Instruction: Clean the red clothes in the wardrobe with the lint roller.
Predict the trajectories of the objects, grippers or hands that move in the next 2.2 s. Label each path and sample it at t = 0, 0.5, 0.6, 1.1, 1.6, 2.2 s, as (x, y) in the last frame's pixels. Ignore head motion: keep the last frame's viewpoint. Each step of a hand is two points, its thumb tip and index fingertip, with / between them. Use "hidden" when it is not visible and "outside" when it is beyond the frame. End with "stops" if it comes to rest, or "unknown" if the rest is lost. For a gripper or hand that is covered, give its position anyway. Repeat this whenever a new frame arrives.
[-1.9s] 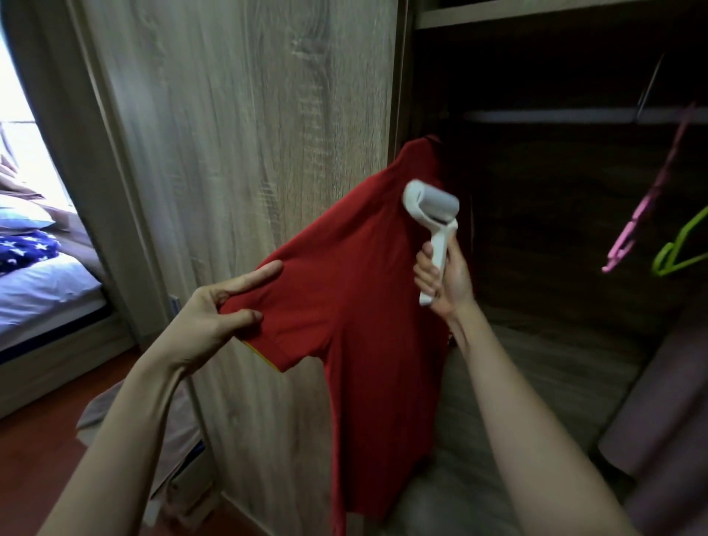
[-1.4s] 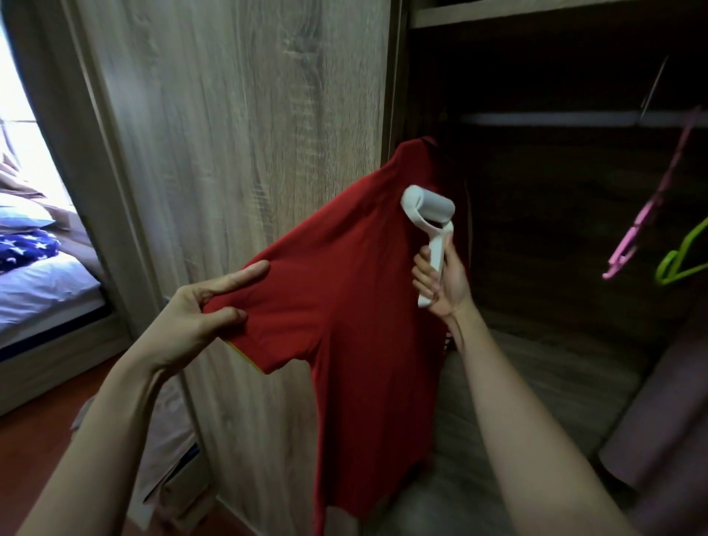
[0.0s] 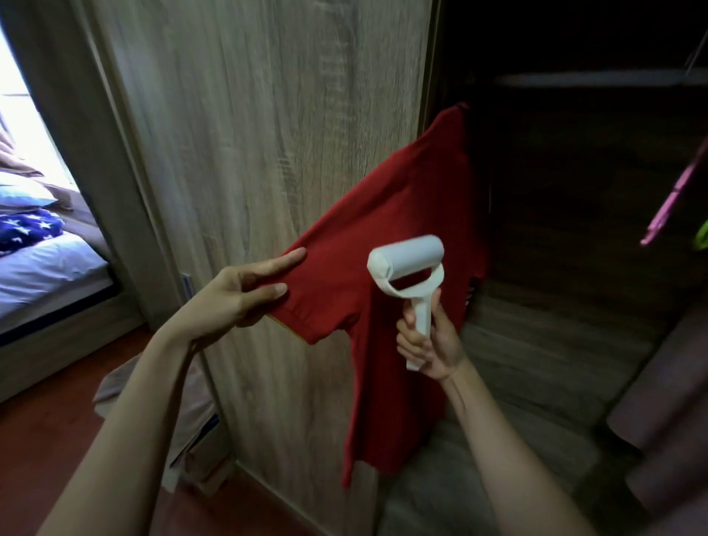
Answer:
white lint roller: (413, 282) (404, 255) (402, 260) (392, 311) (389, 309) (390, 260)
red polo shirt: (393, 304) (382, 289) (381, 291) (398, 257) (400, 253) (378, 291)
right hand: (422, 290)/(400, 322) (423, 262)/(392, 296) (418, 269)/(389, 302) (406, 319)/(382, 347) (404, 315)/(378, 345) (405, 272)/(376, 303)

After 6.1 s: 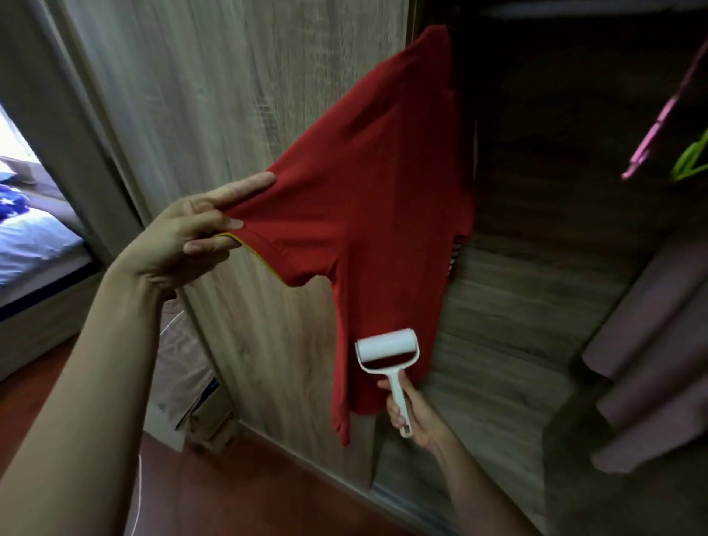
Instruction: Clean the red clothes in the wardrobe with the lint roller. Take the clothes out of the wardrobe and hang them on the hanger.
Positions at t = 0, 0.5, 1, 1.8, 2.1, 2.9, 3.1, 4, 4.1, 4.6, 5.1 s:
white lint roller: (391, 365) (368, 221) (376, 193) (456, 92) (427, 234) (468, 278) (493, 308) outside outside hidden hidden
red polo shirt: hidden hidden (363, 229) hidden hidden (412, 231) (425, 226) (457, 227) stops
right hand: (397, 369)/(376, 388) (384, 229)/(348, 254) (393, 197)/(360, 230) (469, 111)/(443, 133) (434, 242)/(421, 264) (485, 287)/(447, 311) (510, 319)/(470, 341) outside outside unknown

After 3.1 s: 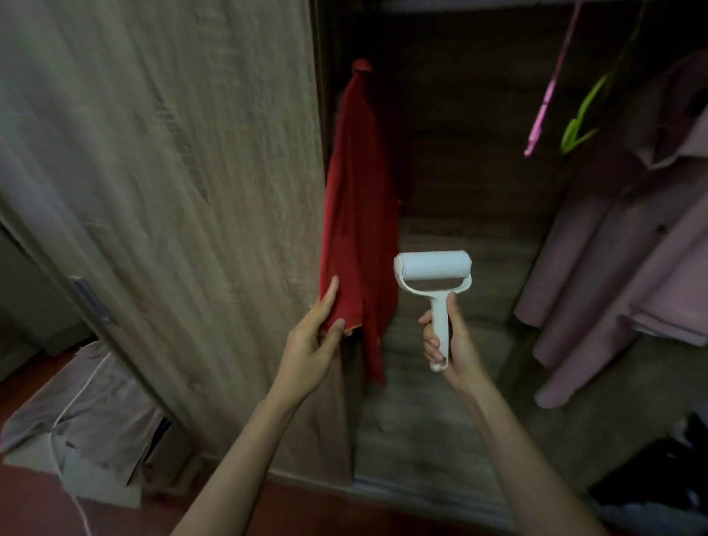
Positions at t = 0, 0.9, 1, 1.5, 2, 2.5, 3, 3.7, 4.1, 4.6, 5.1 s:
white lint roller: (436, 288) outside outside hidden hidden hidden hidden hidden hidden hidden hidden
red polo shirt: (361, 221) outside stops
left hand: (340, 321)/(334, 277) (584, 528)/(584, 477) outside unknown
right hand: (452, 295)/(421, 323) outside outside unknown

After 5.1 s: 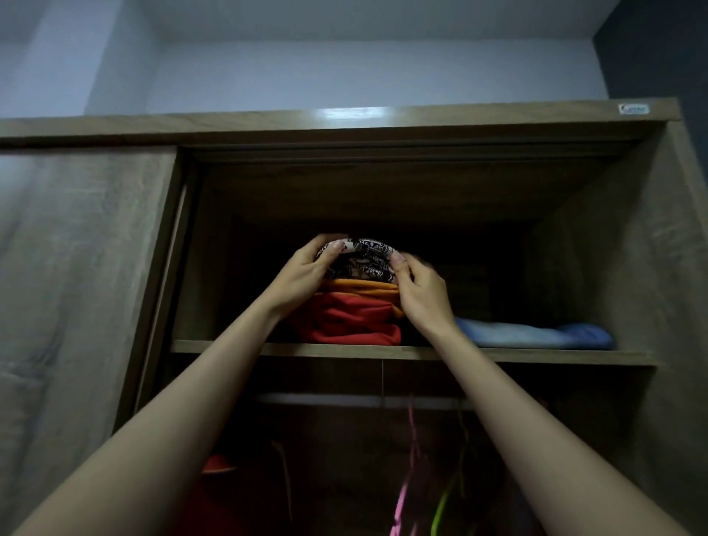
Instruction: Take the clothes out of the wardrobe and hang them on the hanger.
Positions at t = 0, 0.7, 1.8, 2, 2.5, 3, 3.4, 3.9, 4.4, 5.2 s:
black and white patterned garment: (360, 261) (371, 287) (517, 265) (515, 284) (518, 306) (514, 306) (526, 309) stops
orange shirt: (360, 287) (360, 287) (360, 287) (360, 287) (360, 287) (360, 287) (360, 287) (352, 291) (357, 273) (370, 292)
left hand: (339, 244)/(351, 242) (341, 263)/(324, 275) (513, 273)/(502, 229) (514, 287)/(493, 250) (505, 330)/(500, 281) (495, 327)/(486, 283) (395, 322)/(399, 277) (340, 277)/(336, 269) (329, 274)/(338, 252) (362, 287)/(363, 268)
right hand: (396, 256)/(384, 258) (408, 267)/(409, 285) (534, 282)/(551, 229) (532, 298)/(547, 253) (559, 332)/(551, 291) (553, 342)/(558, 297) (459, 298)/(460, 263) (378, 284)/(388, 279) (382, 284)/(385, 261) (369, 314)/(434, 265)

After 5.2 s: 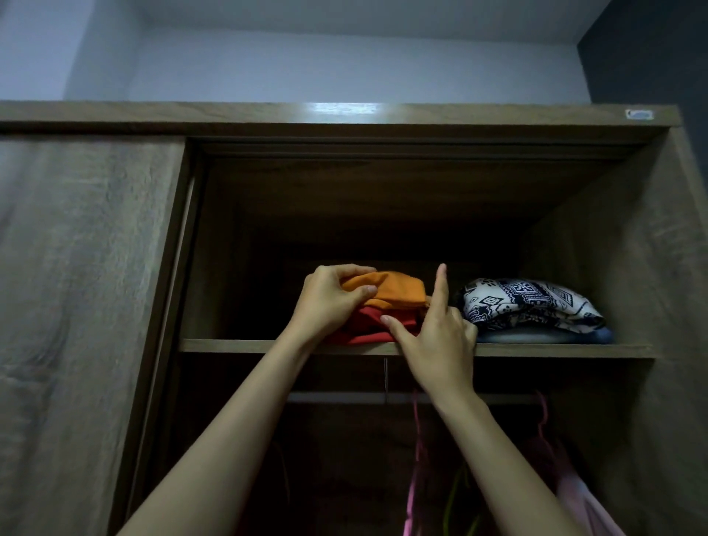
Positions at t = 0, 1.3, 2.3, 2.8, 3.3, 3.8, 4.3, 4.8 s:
orange shirt: (387, 290) (357, 303) (378, 259) (395, 532) outside outside outside outside
left hand: (376, 285)/(375, 266) (354, 291)/(328, 271) (384, 291)/(366, 216) outside/(329, 503) outside outside outside outside
right hand: (384, 312)/(449, 263) (386, 303)/(388, 275) (411, 279)/(429, 231) outside/(499, 483) outside outside outside outside

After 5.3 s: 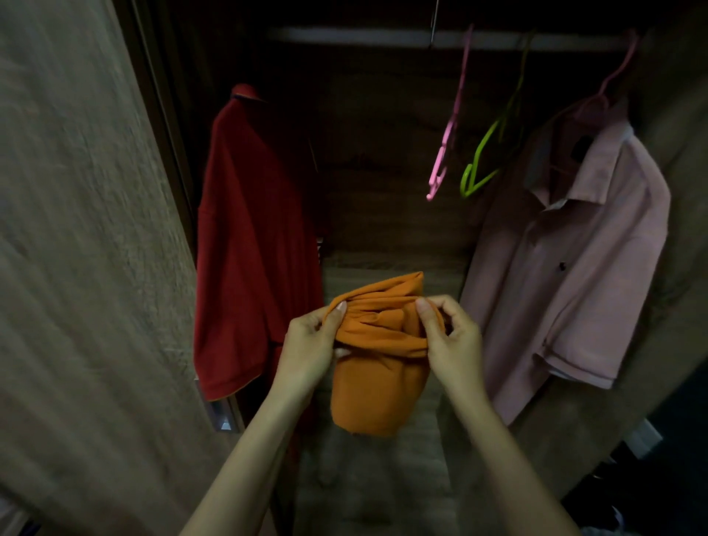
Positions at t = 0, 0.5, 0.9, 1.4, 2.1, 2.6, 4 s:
orange shirt: (381, 348) (367, 333) (367, 338) (367, 336) (367, 376) (378, 371) (380, 352)
left hand: (344, 301)/(361, 321) (321, 298)/(337, 294) (331, 305)/(345, 301) (330, 301)/(345, 296) (310, 322)/(321, 330) (365, 313)/(345, 281) (335, 236)/(345, 253)
right hand: (421, 301)/(413, 313) (411, 309)/(405, 313) (375, 345)/(387, 319) (393, 339)/(377, 318) (402, 309)/(404, 313) (403, 259)/(404, 280) (435, 273)/(427, 284)

